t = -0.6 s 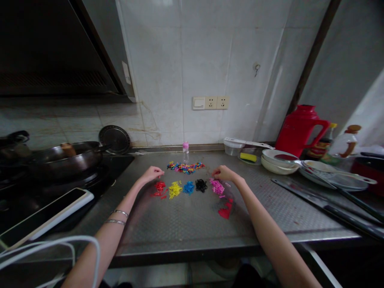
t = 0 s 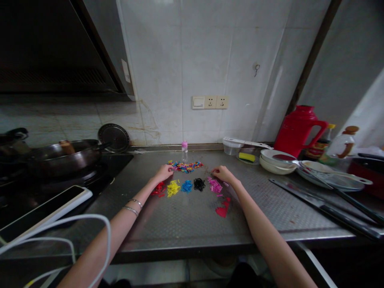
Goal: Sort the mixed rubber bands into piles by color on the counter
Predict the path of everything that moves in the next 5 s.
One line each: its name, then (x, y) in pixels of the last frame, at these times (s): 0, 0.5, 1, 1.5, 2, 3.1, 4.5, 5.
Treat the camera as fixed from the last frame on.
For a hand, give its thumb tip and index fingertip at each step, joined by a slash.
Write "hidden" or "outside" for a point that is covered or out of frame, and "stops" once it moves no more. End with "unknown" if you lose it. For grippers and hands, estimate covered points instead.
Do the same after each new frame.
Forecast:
red rubber band: hidden hidden hidden hidden hidden (200, 163) (197, 159) (184, 167)
left hand: (173, 172)/(174, 170) (175, 169)/(175, 170) (206, 175)/(207, 175) (187, 169)/(188, 168) (168, 169)/(169, 170) (167, 170)/(170, 167) (173, 169)/(173, 165) (185, 171)/(186, 170)
right hand: (215, 173)/(212, 173) (215, 174)/(211, 174) (215, 174)/(211, 174) (215, 174)/(212, 174) (215, 174)/(211, 172) (202, 163)/(201, 162) (200, 160)/(197, 155) (186, 166)/(182, 161)

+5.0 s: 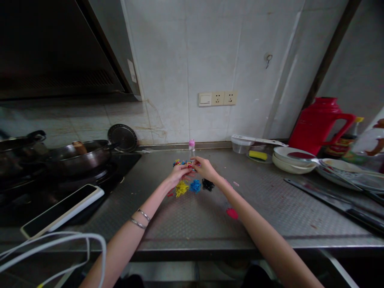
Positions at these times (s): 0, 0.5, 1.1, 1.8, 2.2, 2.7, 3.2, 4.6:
red rubber band: (192, 166) (198, 164) (165, 178) hidden hidden hidden hidden hidden
black rubber band: (190, 166) (184, 164) (167, 158) (174, 161) (202, 174) (204, 176) hidden hidden
left hand: (193, 170)/(194, 168) (183, 162)/(185, 163) (166, 156)/(168, 157) (175, 159)/(177, 162) (203, 173)/(199, 178) (204, 174)/(201, 170) (172, 162)/(173, 166) (170, 167)/(171, 170)
right hand: (194, 165)/(189, 159) (201, 164)/(198, 159) (170, 182)/(162, 179) (208, 165)/(204, 161) (214, 165)/(210, 160) (216, 166)/(212, 162) (217, 168)/(212, 165) (207, 165)/(207, 167)

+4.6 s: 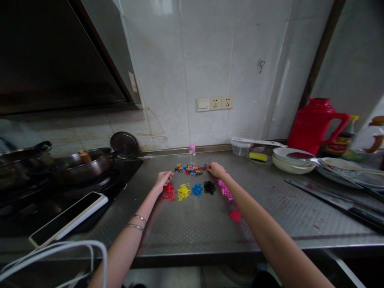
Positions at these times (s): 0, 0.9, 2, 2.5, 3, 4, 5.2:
yellow rubber band: (208, 168) (187, 181) hidden hidden hidden hidden hidden
left hand: (172, 172)/(173, 175) (172, 170)/(172, 172) (180, 170)/(181, 171) (208, 184)/(209, 185) (202, 180)/(203, 181) (172, 173)/(173, 175) (172, 173)/(173, 175)
right hand: (208, 169)/(208, 170) (189, 181)/(188, 181) (219, 182)/(214, 181) (220, 180)/(215, 180) (219, 176)/(214, 174) (208, 169)/(209, 170) (173, 185)/(171, 184)

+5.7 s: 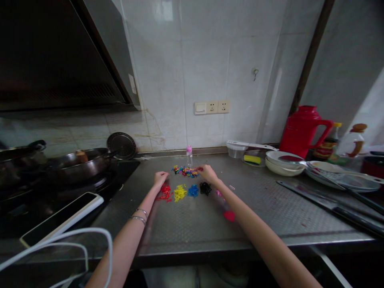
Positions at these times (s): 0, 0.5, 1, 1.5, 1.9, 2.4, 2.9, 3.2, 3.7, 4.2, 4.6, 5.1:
blue rubber band: hidden hidden (201, 169) (194, 178) (195, 182) hidden hidden hidden hidden hidden hidden hidden
left hand: (168, 174)/(169, 175) (168, 174)/(169, 175) (168, 174)/(169, 175) (167, 174)/(168, 175) (167, 174)/(168, 176) (167, 175)/(168, 177) (176, 175)/(175, 175) (176, 173)/(176, 175) (175, 171)/(176, 172) (192, 178)/(194, 180) (200, 184)/(202, 184) (183, 171)/(184, 173)
right hand: (198, 172)/(196, 171) (203, 172)/(204, 172) (204, 171)/(204, 172) (197, 180)/(195, 182) (198, 182)/(195, 182) (204, 175)/(202, 175) (207, 175)/(205, 175) (208, 175)/(206, 175) (210, 176)/(208, 176) (211, 175)/(209, 175) (210, 176)/(209, 176) (208, 169)/(207, 168)

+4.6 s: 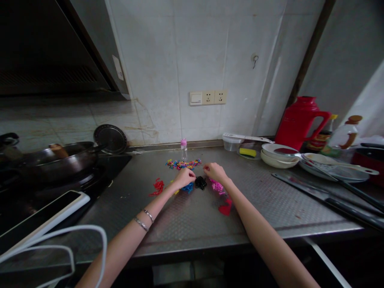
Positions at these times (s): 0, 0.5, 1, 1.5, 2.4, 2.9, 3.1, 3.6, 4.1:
red rubber band: hidden (204, 160) (200, 162) (200, 161) (160, 184) hidden hidden hidden hidden
left hand: (195, 178)/(197, 179) (177, 166)/(178, 168) (174, 167)/(174, 170) (172, 167)/(173, 169) (165, 166)/(164, 167) (166, 167)/(166, 168) (166, 166)/(165, 166) (167, 165)/(166, 165) (170, 164)/(170, 165)
right hand: (205, 169)/(204, 170) (203, 163)/(202, 161) (201, 163)/(200, 162) (201, 162)/(200, 162) (165, 187)/(159, 186) (188, 166)/(184, 165) (195, 164)/(193, 163) (200, 162)/(198, 161) (202, 162)/(200, 160)

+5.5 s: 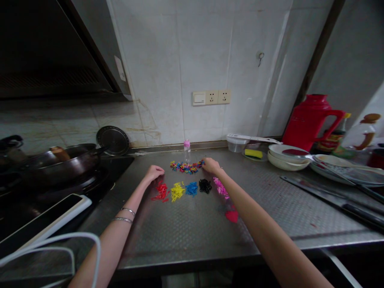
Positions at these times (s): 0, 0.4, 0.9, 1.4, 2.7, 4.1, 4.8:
black rubber band: hidden hidden (205, 165) (201, 173) hidden hidden hidden
yellow rubber band: hidden hidden hidden hidden (176, 166) (171, 165) (194, 168)
left hand: (164, 173)/(165, 173) (164, 174)/(165, 174) (164, 174)/(165, 175) (164, 174)/(165, 175) (175, 169)/(176, 167) (171, 165)/(171, 165) (192, 170)/(193, 170)
right hand: (204, 166)/(202, 162) (204, 165)/(203, 166) (205, 165)/(205, 166) (205, 172)/(204, 173) (213, 172)/(209, 171) (213, 172)/(210, 171) (191, 174)/(189, 166)

